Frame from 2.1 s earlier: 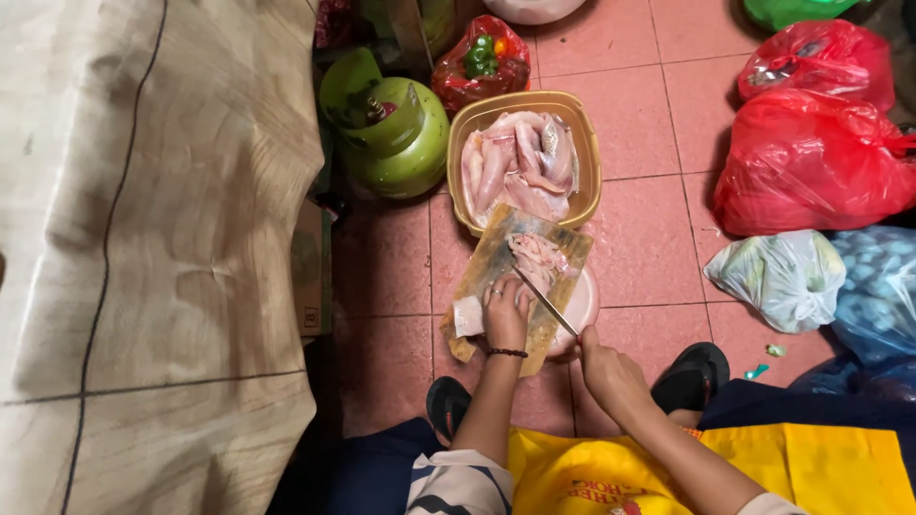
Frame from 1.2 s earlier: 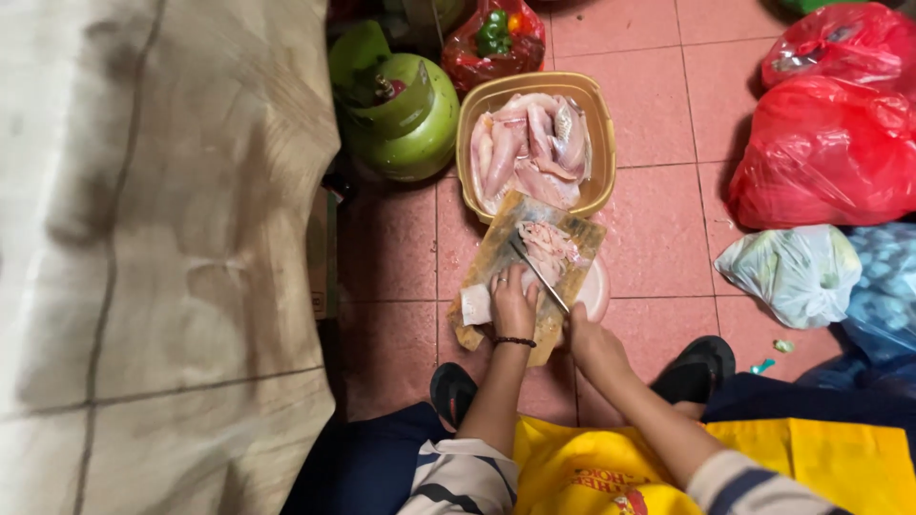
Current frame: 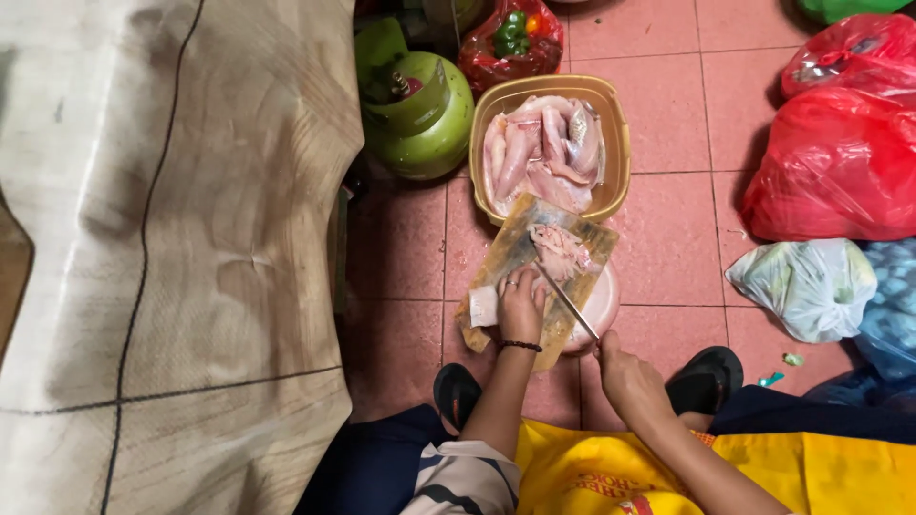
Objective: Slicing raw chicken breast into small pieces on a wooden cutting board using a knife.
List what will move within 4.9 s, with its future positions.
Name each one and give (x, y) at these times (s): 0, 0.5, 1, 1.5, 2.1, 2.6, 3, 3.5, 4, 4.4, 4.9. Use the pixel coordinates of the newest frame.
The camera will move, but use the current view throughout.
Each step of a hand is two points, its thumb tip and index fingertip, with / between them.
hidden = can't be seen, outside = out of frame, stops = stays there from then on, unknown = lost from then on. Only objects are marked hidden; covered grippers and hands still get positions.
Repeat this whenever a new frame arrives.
red-handled kitchen knife: (570, 305) (553, 285) (560, 302) (565, 307) (561, 307) (561, 308) (543, 288) (559, 289) (544, 294) (563, 323) (553, 305)
right hand: (602, 357)/(611, 354) (571, 296)/(578, 326) (588, 345)/(591, 341) (598, 357)/(600, 354) (586, 349)/(594, 349) (591, 358)/(597, 355) (579, 336)/(574, 315) (584, 336)/(589, 335) (573, 330)/(571, 326) (585, 373)/(591, 362) (583, 353)/(586, 351)

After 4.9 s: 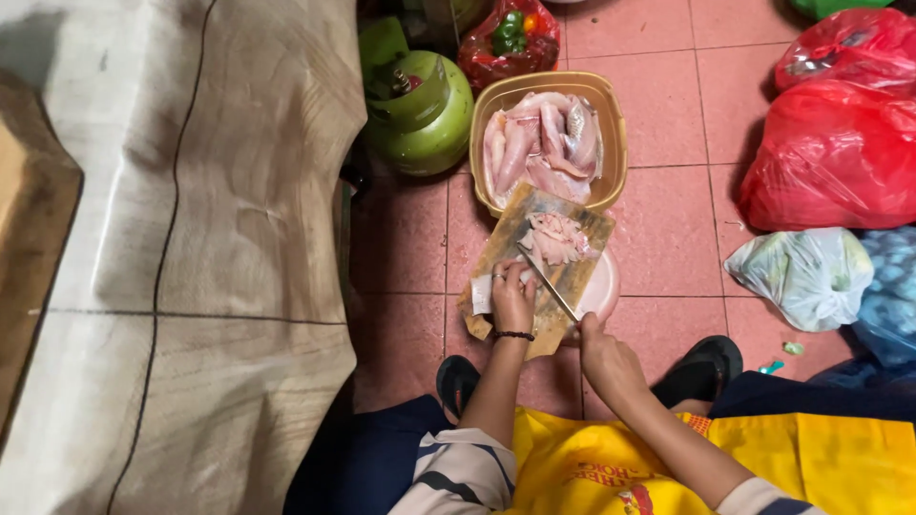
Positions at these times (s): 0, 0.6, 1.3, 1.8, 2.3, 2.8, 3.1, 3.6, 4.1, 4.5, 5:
red-handled kitchen knife: (554, 290) (555, 300) (554, 297) (546, 291) (545, 292) (529, 269) (555, 312) (548, 295) (533, 277) (531, 276) (556, 286)
square raw chicken chunk: (481, 295) (481, 295) (481, 295) (481, 295) (481, 295) (481, 295) (481, 295) (481, 295) (481, 295) (481, 295) (496, 284)
left hand: (532, 283)/(527, 269) (531, 281)/(525, 269) (530, 282)/(522, 267) (529, 281)/(522, 268) (523, 279)/(516, 270) (527, 280)/(519, 269) (527, 279)/(519, 268) (523, 278)/(516, 268) (526, 279)/(520, 270) (525, 278)/(518, 265) (505, 276)/(505, 261)
right hand: (583, 336)/(586, 335) (585, 348)/(589, 339) (582, 339)/(587, 339) (568, 335)/(570, 324) (570, 335)/(575, 333) (556, 308)/(556, 305) (589, 364)/(589, 344) (578, 338)/(579, 332) (552, 315)/(559, 314) (562, 319)/(561, 308) (579, 337)/(588, 334)

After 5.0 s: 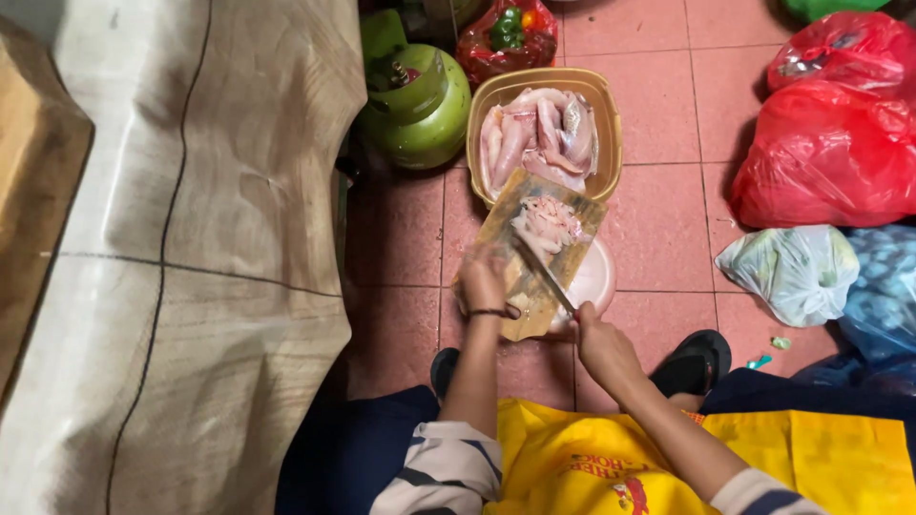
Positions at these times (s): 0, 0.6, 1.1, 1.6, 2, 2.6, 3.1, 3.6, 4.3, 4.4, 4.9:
red-handled kitchen knife: (551, 278) (563, 303) (570, 292) (558, 291) (558, 280) (559, 282) (558, 285) (550, 288) (547, 294) (547, 295) (551, 309)
square raw chicken chunk: (491, 275) (508, 265) (521, 269) (514, 269) (512, 281) (522, 281) (522, 281) (524, 276) stops
left hand: (501, 269)/(501, 254) (511, 268)/(496, 258) (496, 267)/(499, 262) (518, 271)/(509, 256) (507, 281)/(497, 268) (492, 274)/(496, 256) (501, 275)/(498, 269) (510, 267)/(505, 261) (533, 279)/(526, 262) stops
right hand: (574, 327)/(582, 325) (577, 344)/(587, 343) (595, 333)/(605, 333) (587, 331)/(594, 332) (580, 321)/(588, 322) (580, 323)/(587, 325) (580, 327)/(586, 331) (572, 332)/(577, 331) (564, 342)/(572, 338) (565, 345)/(571, 338) (570, 356)/(575, 361)

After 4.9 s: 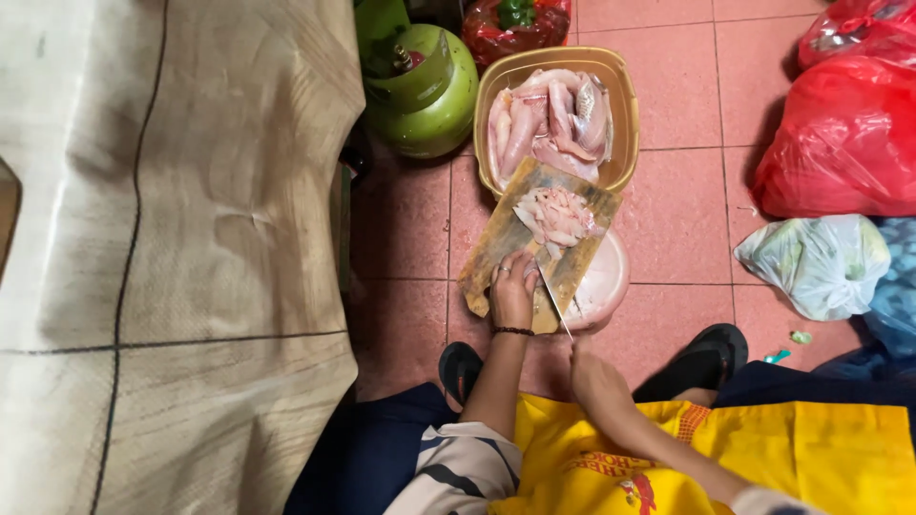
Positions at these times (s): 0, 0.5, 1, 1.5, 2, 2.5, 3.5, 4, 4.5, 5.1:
red-handled kitchen knife: (557, 308) (552, 290) (554, 307) (549, 286) (550, 291) (543, 280) (550, 292) (542, 289) (543, 288) (544, 300)
right hand: (576, 358)/(581, 361) (576, 343)/(577, 333) (570, 356)/(574, 355) (574, 341)/(580, 336) (572, 341)/(583, 340) (563, 330)/(575, 323) (588, 344)/(587, 333) (562, 340)/(573, 321) (573, 339)/(575, 333) (575, 351)/(579, 342)

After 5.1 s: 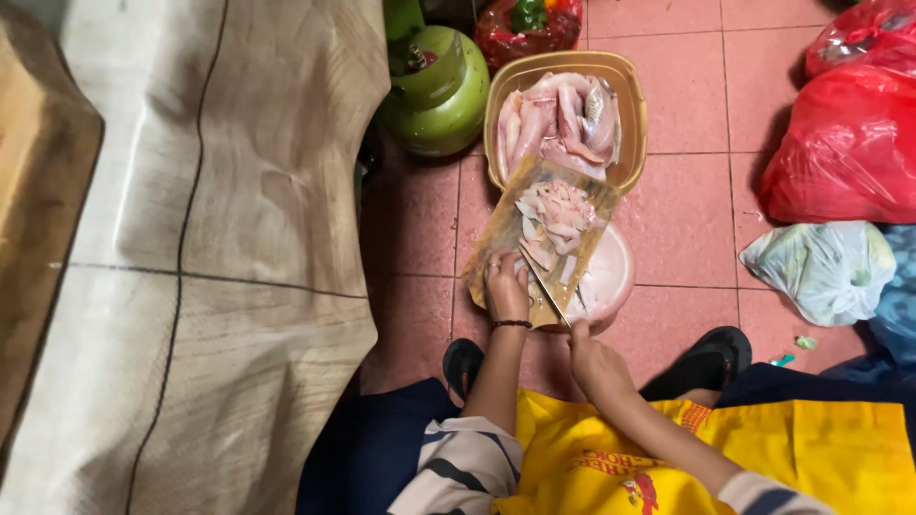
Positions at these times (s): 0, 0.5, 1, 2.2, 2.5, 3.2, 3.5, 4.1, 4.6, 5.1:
red-handled kitchen knife: (548, 295) (548, 289) (545, 287) (550, 266) (560, 288) (555, 281) (553, 290) stops
right hand: (578, 344)/(581, 336) (581, 338)/(578, 328) (580, 342)/(577, 334) (564, 310)/(573, 310) (574, 335)/(585, 335) (573, 324)/(583, 324) (570, 334)/(581, 334) stops

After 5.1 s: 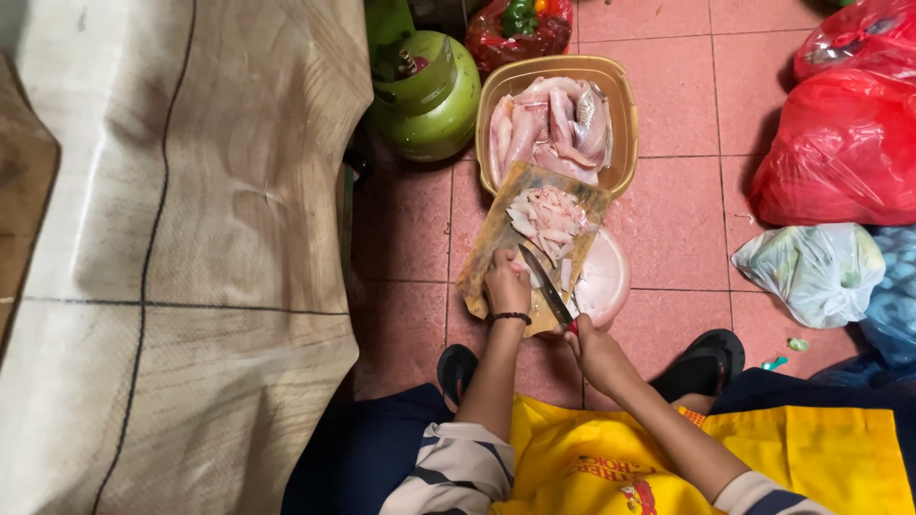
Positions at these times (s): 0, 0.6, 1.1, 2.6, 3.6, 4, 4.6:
red-handled kitchen knife: (551, 293) (552, 294) (551, 294) (559, 321) (552, 299) (559, 240) (585, 217)
wooden cutting board: (534, 248) (534, 248) (534, 248) (534, 248) (523, 262) (525, 249) (501, 234)
pile of sliced raw chicken: (548, 219) (548, 219) (548, 219) (548, 219) (540, 234) (551, 217) (595, 193)
left hand: (524, 272)/(512, 259) (527, 273)/(521, 255) (528, 274)/(521, 258) (525, 275)/(523, 268) (471, 280)/(459, 286) (457, 254)/(453, 256) (432, 233)/(433, 241)
right hand: (566, 336)/(578, 337) (572, 339)/(580, 338) (569, 340)/(580, 340) (579, 366)/(587, 355) (600, 319)/(597, 308) (594, 260)/(595, 255) (615, 217)/(594, 235)

